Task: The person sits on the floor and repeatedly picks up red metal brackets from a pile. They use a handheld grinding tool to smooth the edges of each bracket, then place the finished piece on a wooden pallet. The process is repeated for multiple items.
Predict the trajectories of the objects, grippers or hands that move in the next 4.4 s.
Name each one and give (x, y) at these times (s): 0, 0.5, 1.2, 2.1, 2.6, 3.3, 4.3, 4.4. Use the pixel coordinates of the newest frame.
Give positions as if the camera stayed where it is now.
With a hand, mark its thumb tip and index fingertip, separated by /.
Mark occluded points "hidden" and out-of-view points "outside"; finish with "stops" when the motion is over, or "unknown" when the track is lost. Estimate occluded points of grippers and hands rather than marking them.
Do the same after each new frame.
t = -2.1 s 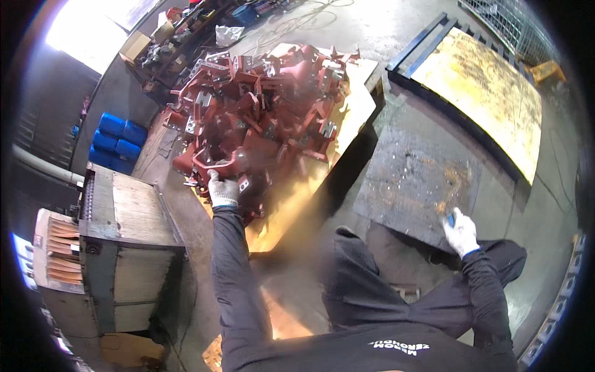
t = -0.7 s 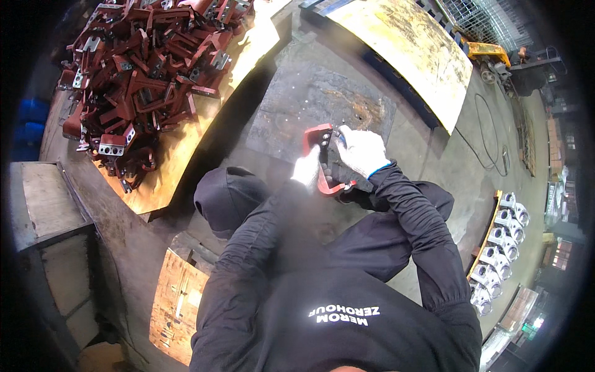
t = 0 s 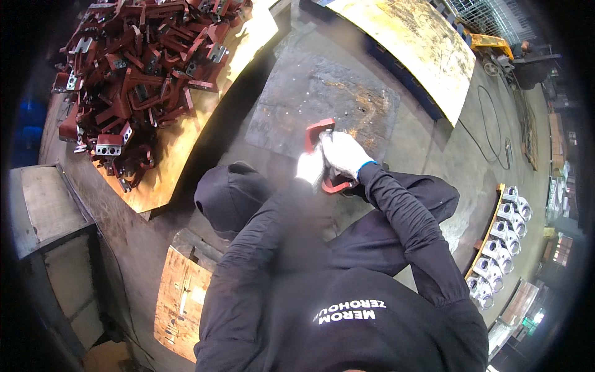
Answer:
blue-handled deburring tool: (328, 139) (345, 144) (330, 147) (343, 139) (327, 150) (340, 146) stops
left hand: (322, 141)/(326, 154) (320, 139)/(326, 153) (320, 142)/(321, 154) (321, 133)/(326, 139) (320, 139)/(324, 150) (319, 133)/(329, 137) (319, 136)/(324, 145) (321, 136)/(325, 143)
right hand: (324, 140)/(329, 149) (341, 145)/(347, 141) (324, 146)/(331, 155) (343, 142)/(349, 138) (322, 152)/(329, 160) (338, 148)/(344, 147) (334, 143)/(339, 156) (337, 143)/(341, 156)

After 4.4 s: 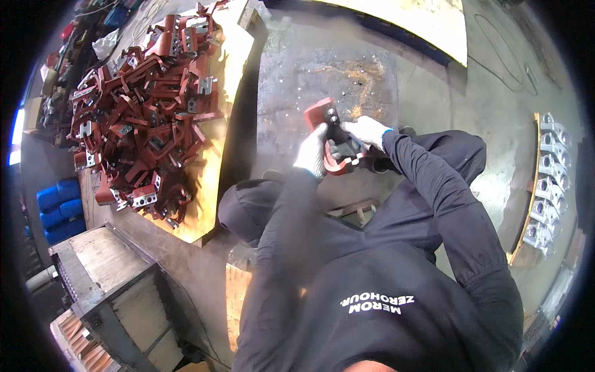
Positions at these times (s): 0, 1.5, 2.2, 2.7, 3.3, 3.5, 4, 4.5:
red metal bracket: (330, 137) (329, 120) (332, 123) (329, 130) (285, 115) (280, 117) (294, 124) (285, 121)
blue-handled deburring tool: (349, 126) (386, 135) (373, 155) (394, 152) (363, 149) (359, 150) (361, 151) (397, 104)
left hand: (322, 124)/(330, 129) (331, 115)/(332, 116) (334, 124)/(334, 125) (335, 135)/(334, 128) (306, 115)/(304, 119) (303, 116)/(302, 121) (314, 123)/(313, 129) (313, 123)/(308, 133)
right hand: (342, 125)/(353, 135) (381, 135)/(387, 128) (366, 158)/(373, 156) (385, 152)/(390, 143) (361, 145)/(370, 136) (357, 146)/(367, 137) (368, 150)/(379, 149) (391, 110)/(389, 106)

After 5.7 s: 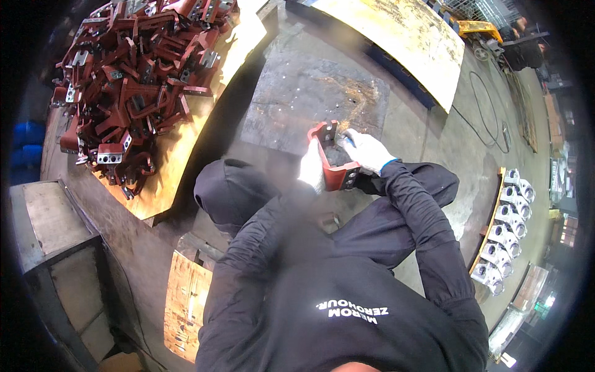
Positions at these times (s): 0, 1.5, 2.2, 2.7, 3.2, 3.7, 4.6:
red metal bracket: (327, 160) (324, 161) (329, 160) (330, 154) (331, 155) (335, 154) (184, 110)
blue-handled deburring tool: (348, 139) (333, 144) (337, 149) (322, 149) (325, 148) (343, 141) (355, 137)
left hand: (323, 140)/(329, 131) (315, 145)/(322, 155) (314, 145)/(318, 146) (312, 147)/(318, 144) (311, 149)/(315, 152) (317, 147)/(318, 150) (150, 94)/(177, 92)
right hand: (344, 140)/(348, 135) (327, 148)/(330, 150) (334, 155)/(339, 156) (318, 153)/(321, 160) (318, 149)/(322, 158) (336, 136)/(340, 155) (354, 114)/(350, 125)

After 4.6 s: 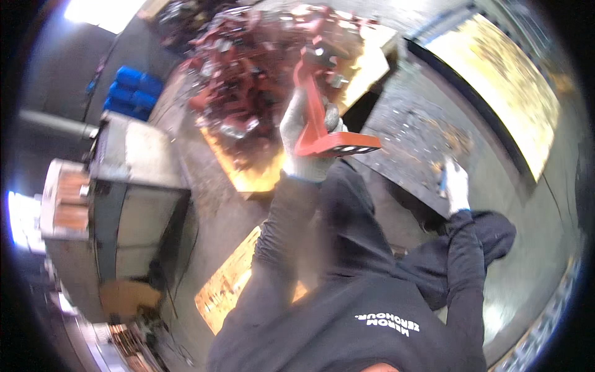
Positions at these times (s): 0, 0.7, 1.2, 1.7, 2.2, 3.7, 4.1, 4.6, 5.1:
red metal bracket: (318, 113) (255, 344) (237, 325) hidden hidden hidden hidden hidden hidden
red metal bracket: (238, 125) (238, 125) (238, 125) (238, 128) (266, 111) (415, 189) (416, 189) (416, 187) (416, 193)
blue-handled deburring tool: (443, 181) (443, 187) (462, 175) (460, 188) (441, 170) (431, 178) (439, 177) (438, 178) (428, 184)
left hand: (295, 96)/(314, 100) (243, 336)/(238, 338) (262, 183)/(256, 183) (229, 128)/(227, 127) (257, 117)/(258, 110) (417, 174)/(424, 173) (414, 170)/(422, 176) (416, 171)/(423, 175) (413, 175)/(414, 189)
right hand: (447, 159)/(442, 169) (443, 164)/(440, 173) (455, 174)/(461, 174) (452, 185)/(461, 185) (427, 167)/(434, 164) (428, 178)/(435, 175) (434, 175)/(442, 175) (434, 177)/(443, 181) (423, 186)/(428, 191)

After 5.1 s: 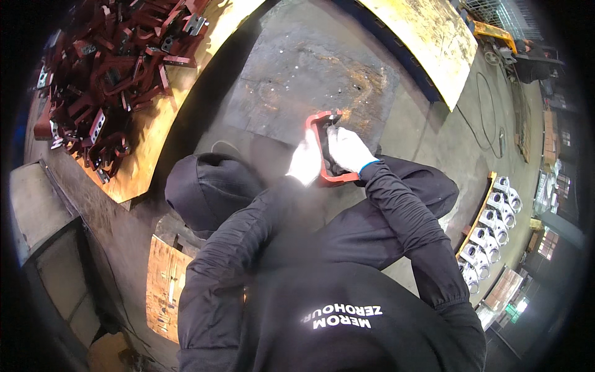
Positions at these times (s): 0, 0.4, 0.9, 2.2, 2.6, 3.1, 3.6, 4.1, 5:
red metal bracket: (322, 149) (321, 150) (319, 149) (319, 151) (334, 142) (333, 118) (313, 113) (335, 136) (317, 115)
blue-handled deburring tool: (333, 133) (328, 150) (330, 138) (332, 133) (367, 144) (374, 124) (355, 137) (379, 151) (374, 149)
left hand: (314, 129)/(315, 140) (311, 130)/(311, 138) (307, 127)/(315, 138) (310, 133)/(309, 144) (339, 130)/(336, 131) (333, 118)/(326, 91) (291, 115)/(294, 108) (330, 125)/(333, 126) (316, 109)/(318, 111)
right hand: (328, 136)/(334, 139) (322, 141)/(324, 135) (325, 140)/(332, 147) (326, 131)/(331, 143) (367, 120)/(359, 133) (386, 101)/(363, 112) (344, 119)/(336, 115) (368, 155)/(365, 148) (370, 151)/(375, 140)

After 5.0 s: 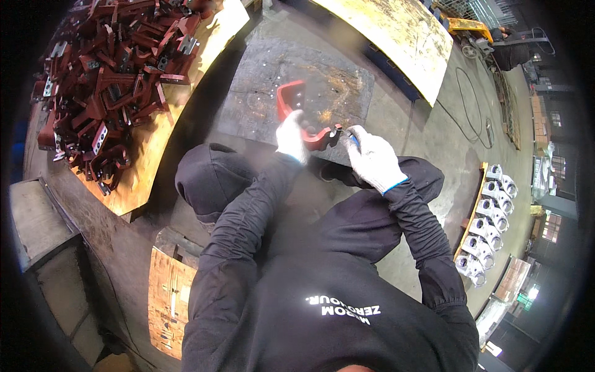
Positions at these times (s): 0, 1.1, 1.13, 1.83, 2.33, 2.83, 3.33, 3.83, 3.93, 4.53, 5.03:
red metal bracket: (299, 116) (305, 117) (305, 116) (303, 129) (293, 122) (293, 122) (294, 124) (296, 127) (295, 127) (278, 112) (301, 134)
blue-handled deburring tool: (353, 140) (344, 140) (343, 141) (363, 135) (334, 160) (330, 159) (330, 160) (327, 170) (328, 168) (343, 141) (332, 118)
left hand: (299, 112)/(301, 114) (306, 111)/(309, 112) (306, 112)/(307, 113) (309, 131)/(307, 129) (301, 120)/(301, 119) (298, 121)/(295, 124) (300, 122)/(297, 123) (304, 127)/(298, 127) (303, 127)/(297, 125) (288, 116)/(286, 121) (302, 128)/(306, 134)
right hand: (349, 142)/(353, 132) (343, 146)/(351, 143) (341, 148)/(349, 145) (358, 141)/(360, 137) (328, 162)/(334, 161) (324, 161)/(333, 155) (326, 162)/(333, 159) (319, 171)/(326, 172) (320, 169)/(326, 171) (345, 138)/(342, 141) (327, 120)/(330, 111)

